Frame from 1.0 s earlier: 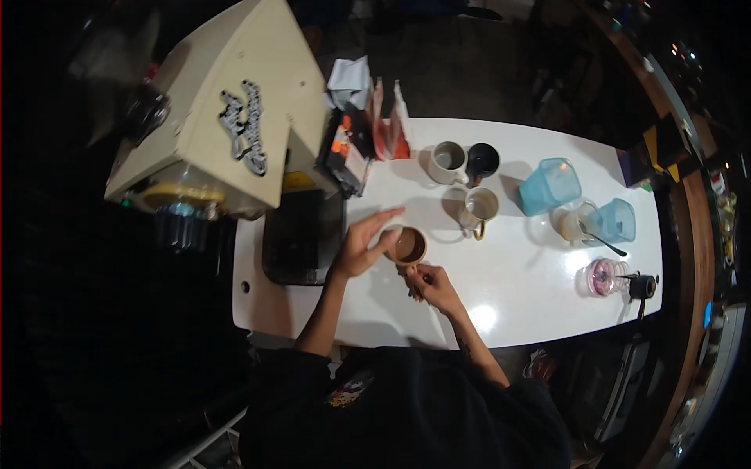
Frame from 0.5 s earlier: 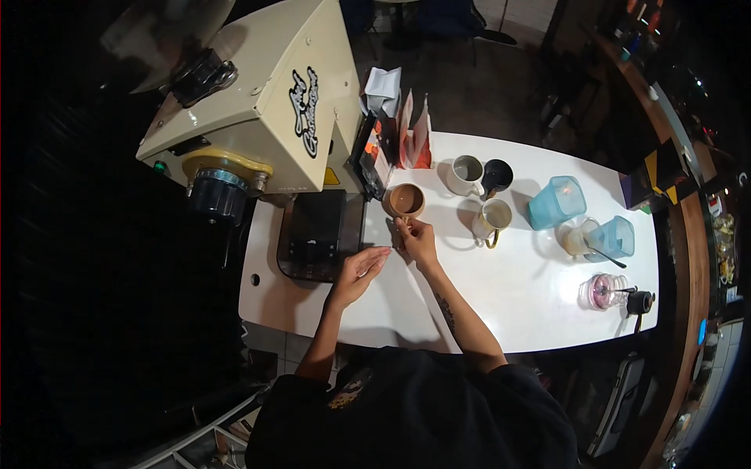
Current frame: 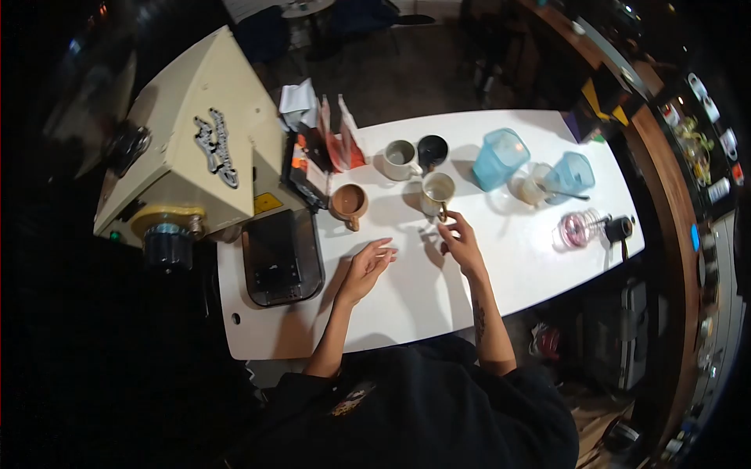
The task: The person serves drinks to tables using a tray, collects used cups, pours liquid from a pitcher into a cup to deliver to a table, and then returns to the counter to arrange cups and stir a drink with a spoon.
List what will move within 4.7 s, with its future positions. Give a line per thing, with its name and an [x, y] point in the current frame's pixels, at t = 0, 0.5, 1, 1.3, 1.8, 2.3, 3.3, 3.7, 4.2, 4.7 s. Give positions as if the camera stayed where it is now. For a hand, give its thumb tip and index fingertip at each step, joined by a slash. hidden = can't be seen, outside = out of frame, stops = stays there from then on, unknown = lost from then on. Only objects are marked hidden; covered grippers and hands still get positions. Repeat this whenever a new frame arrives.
cream mug with gold handle: [437, 192] [449, 234] [469, 234] [499, 240] [541, 238] [549, 234] [555, 229] [548, 232] [542, 234] [551, 230]
left hand: [390, 255]/[391, 238] [445, 254]/[438, 212] [486, 251]/[478, 211] [511, 258]/[509, 223] [548, 254]/[543, 227] [561, 246]/[550, 221] [563, 241]/[558, 216] [557, 242]/[547, 220] [551, 245]/[540, 221] [560, 242]/[553, 218]
right hand: [439, 223]/[443, 212] [457, 284]/[462, 262] [509, 314]/[506, 309] [538, 309]/[532, 307] [590, 265]/[590, 263] [600, 231]/[607, 225] [599, 221]/[600, 228] [591, 227]/[597, 236] [596, 224]/[603, 234] [600, 225]/[606, 232]

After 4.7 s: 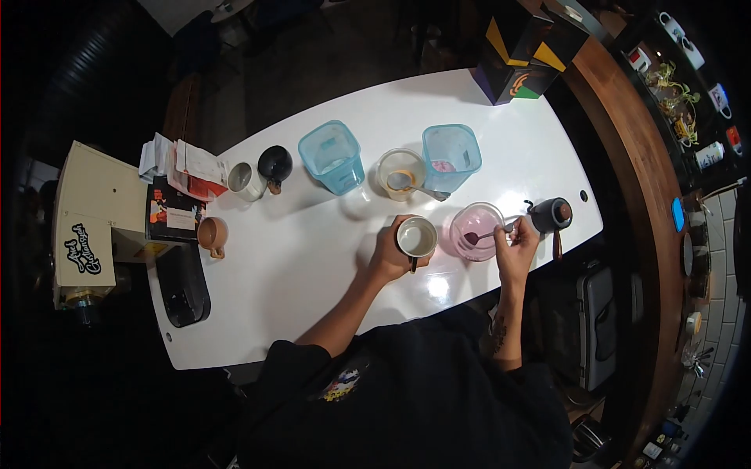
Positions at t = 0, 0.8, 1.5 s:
cream mug with gold handle: [415, 238] [415, 238] [411, 262]
right hand: [498, 224]/[509, 233] [493, 231]/[506, 244] [493, 235]/[503, 248]

